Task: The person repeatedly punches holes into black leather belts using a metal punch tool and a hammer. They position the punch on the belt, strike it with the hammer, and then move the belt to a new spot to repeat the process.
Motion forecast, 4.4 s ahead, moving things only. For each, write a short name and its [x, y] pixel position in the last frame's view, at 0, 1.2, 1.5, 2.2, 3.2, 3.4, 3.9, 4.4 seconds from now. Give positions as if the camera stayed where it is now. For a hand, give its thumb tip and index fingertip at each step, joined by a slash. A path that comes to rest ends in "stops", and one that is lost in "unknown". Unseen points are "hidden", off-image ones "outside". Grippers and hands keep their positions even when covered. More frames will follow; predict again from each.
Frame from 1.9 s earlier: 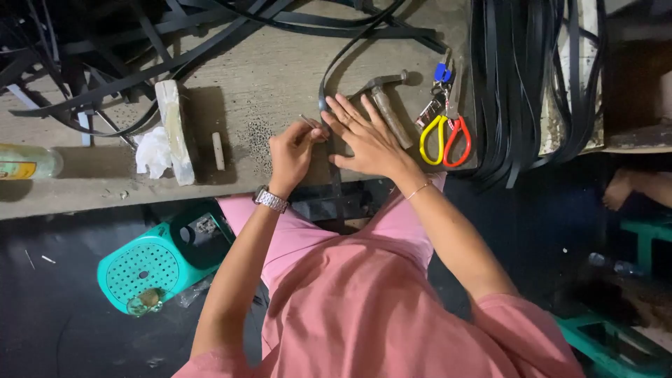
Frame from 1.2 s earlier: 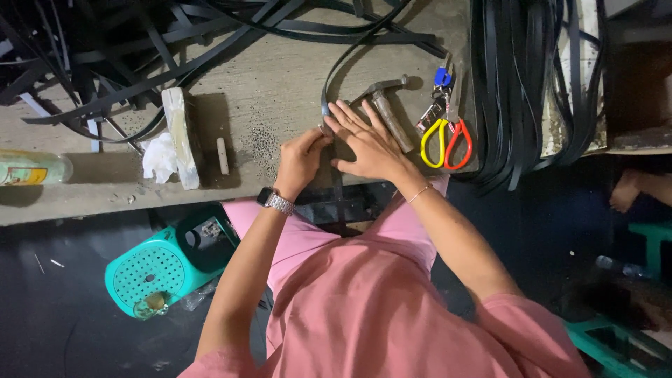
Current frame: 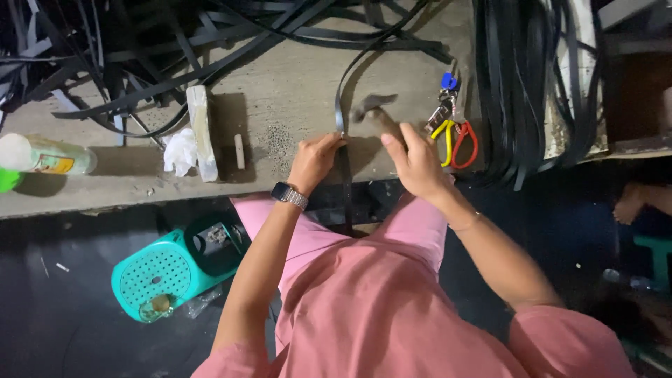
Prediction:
wooden-handled hammer: [384, 122] [397, 106] [397, 106] [397, 106] [367, 125] [382, 112] [397, 107] [397, 107]
thin metal hole punch: [341, 135] [330, 116] [331, 118] [333, 119] [343, 127] [342, 128] [342, 125] [329, 109]
left hand: [337, 137]/[342, 140] [336, 121]/[338, 122] [338, 122]/[340, 124] [337, 126]/[340, 127] [334, 132]/[341, 134] [336, 131]/[343, 133] [339, 127]/[341, 128] [338, 110]/[340, 113]
right hand: [386, 137]/[396, 141] [337, 159]/[343, 122] [338, 161]/[343, 123] [340, 162]/[345, 125] [366, 144]/[377, 137] [379, 129]/[387, 123] [343, 151]/[348, 129] [341, 154]/[349, 126]

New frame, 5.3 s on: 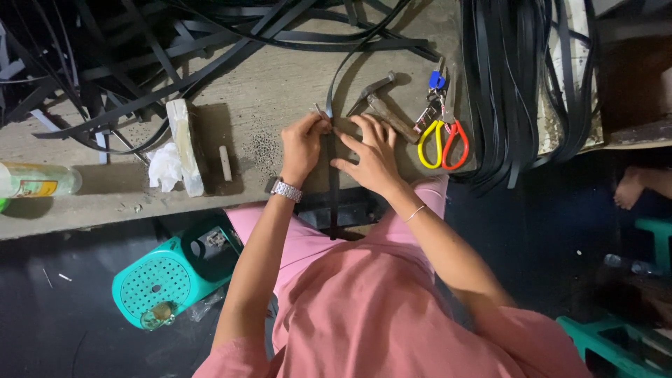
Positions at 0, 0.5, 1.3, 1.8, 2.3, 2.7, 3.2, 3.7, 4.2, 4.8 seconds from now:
wooden-handled hammer: [385, 110] [380, 106] [354, 118] [376, 115] stops
thin metal hole punch: [321, 113] [329, 122] [328, 121] [332, 124] [309, 153] [323, 202] [290, 192] [332, 212] [332, 213] [341, 218]
black leather belt: [331, 94] [331, 94] [331, 94] [331, 94] [331, 94] [326, 121] [304, 119] [342, 116] [321, 119] [327, 104]
left hand: [325, 119]/[328, 124] [327, 127]/[331, 129] [327, 126]/[331, 129] [327, 126]/[332, 128] [317, 161]/[319, 174] [325, 203]/[334, 206] [293, 189]/[302, 197] [332, 220]/[336, 221] [335, 221]/[338, 225] [342, 230]/[342, 230]
right hand: [331, 162]/[337, 131] [380, 122]/[389, 103] [358, 128]/[364, 117] [337, 144]/[342, 129] [332, 148]/[334, 125] [357, 136]/[347, 121] [342, 197]/[342, 199] [337, 43]/[331, 54] [307, 77]/[304, 63] [324, 165]/[328, 136]

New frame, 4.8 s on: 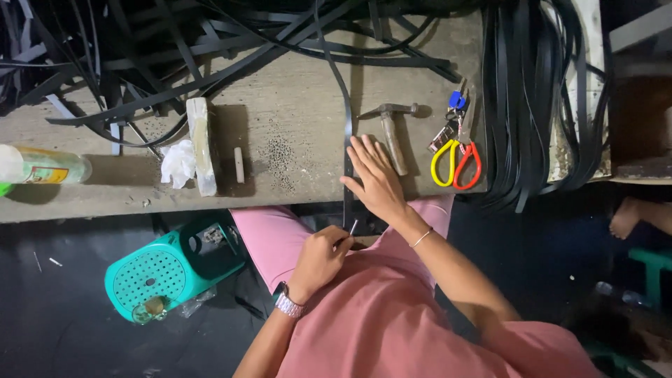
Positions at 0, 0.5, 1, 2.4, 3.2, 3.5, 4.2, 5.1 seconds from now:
wooden-handled hammer: [392, 135] [392, 135] [392, 135] [392, 135] [392, 135] [392, 135] [392, 135] [373, 161]
thin metal hole punch: [352, 230] [351, 215] [341, 225] [332, 143] [333, 145] [333, 144] [342, 153] [344, 155]
black leather belt: [348, 116] [331, 122] [336, 122] [338, 109] stops
left hand: [352, 242]/[351, 242] [354, 219]/[357, 222] [339, 230]/[339, 229] [330, 144]/[335, 145] [331, 144]/[336, 144] [331, 144]/[337, 144] [342, 155]/[348, 158] [339, 156]/[346, 161]
right hand: [338, 175]/[346, 146] [338, 177]/[337, 137] [346, 182]/[341, 153] [342, 187]/[348, 157] [342, 187]/[347, 156] [343, 188]/[347, 156] [381, 143]/[391, 126] [371, 178]/[384, 166]

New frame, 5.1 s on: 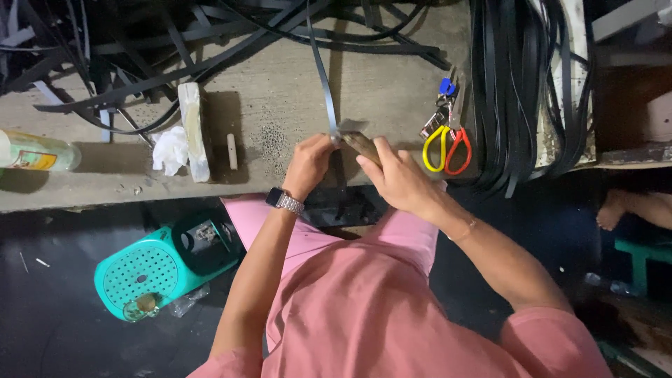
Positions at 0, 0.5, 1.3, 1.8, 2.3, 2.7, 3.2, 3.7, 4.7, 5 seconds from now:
wooden-handled hammer: [363, 145] [377, 104] [383, 107] [383, 107] [386, 103] [359, 129] [380, 114] stops
thin metal hole punch: [335, 142] [333, 138] [318, 124] [321, 124] [333, 132] [333, 132] [336, 131] [329, 131] [340, 200] [363, 194]
black leather belt: [329, 101] [329, 101] [329, 101] [329, 101] [329, 101] [329, 101] [329, 101] [329, 101] [319, 111] [346, 110]
left hand: [330, 143]/[337, 148] [331, 142]/[340, 141] [323, 124]/[327, 125] [323, 125]/[328, 127] [329, 136]/[336, 138] [330, 136]/[335, 139] [328, 134]/[336, 136] [329, 129]/[331, 130] [341, 197]/[347, 207] [361, 204]/[359, 212]
right hand: [362, 161]/[374, 150] [367, 119]/[370, 100] [335, 156]/[337, 134] [335, 156]/[339, 134] [384, 120]/[391, 105] [364, 146]/[370, 134] [383, 131]/[389, 117] [335, 152]/[340, 133] [345, 187]/[339, 186] [353, 169]/[348, 164]

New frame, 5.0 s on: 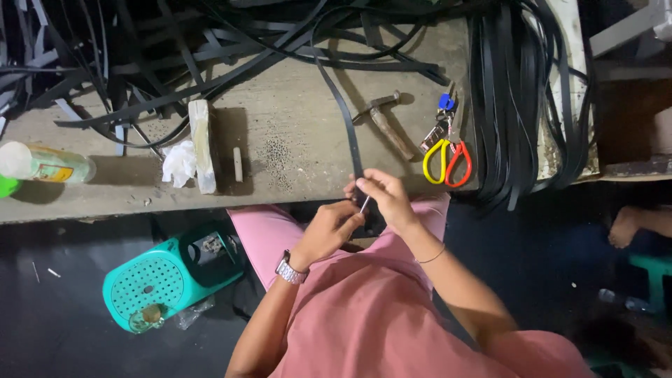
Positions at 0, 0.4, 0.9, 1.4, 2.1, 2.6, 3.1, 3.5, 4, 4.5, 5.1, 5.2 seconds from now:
thin metal hole punch: [364, 206] [296, 147] stops
black leather belt: [349, 124] [363, 112] [348, 107] [345, 108] [357, 111] [347, 115] [383, 84] outside hidden hidden hidden hidden
left hand: [362, 215]/[361, 223] [298, 155]/[293, 143] [348, 183]/[349, 175] [346, 182]/[346, 174] [366, 192]/[367, 186] [379, 194]/[365, 189] [230, 37]/[216, 30] outside [343, 99]/[349, 66] [405, 173]/[415, 157] [445, 214]/[456, 213] [449, 216]/[460, 216]
right hand: [356, 180]/[350, 176] [376, 173]/[369, 164] [419, 171]/[415, 136] [470, 179]/[456, 150] [367, 177]/[362, 171] [402, 208]/[402, 221] [546, 121]/[549, 148] outside [479, 102]/[471, 97] [502, 201]/[512, 191] [518, 197]/[524, 200] [526, 197]/[522, 201]

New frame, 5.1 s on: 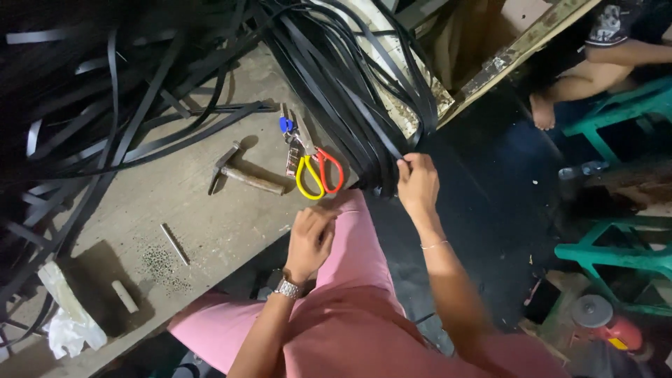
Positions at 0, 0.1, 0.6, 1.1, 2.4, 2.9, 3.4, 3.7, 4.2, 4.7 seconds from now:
thin metal hole punch: [175, 245] [175, 245] [175, 245] [175, 245] [168, 230] [180, 237] [181, 235] [181, 241] stops
black leather belt: [368, 118] [368, 117] [282, 136] [170, 208] [155, 199] stops
left hand: [332, 223]/[340, 216] [337, 222]/[346, 217] [307, 210]/[312, 225] [237, 275]/[248, 283] [179, 241]/[176, 250] [186, 237]/[185, 233] [180, 236]/[177, 231] [185, 239]/[185, 238] [185, 241]/[184, 245] [190, 240]/[192, 243]
right hand: [401, 161]/[408, 161] [402, 160]/[403, 163] [328, 204]/[326, 222] [149, 166]/[141, 165] [219, 262]/[195, 223] stops

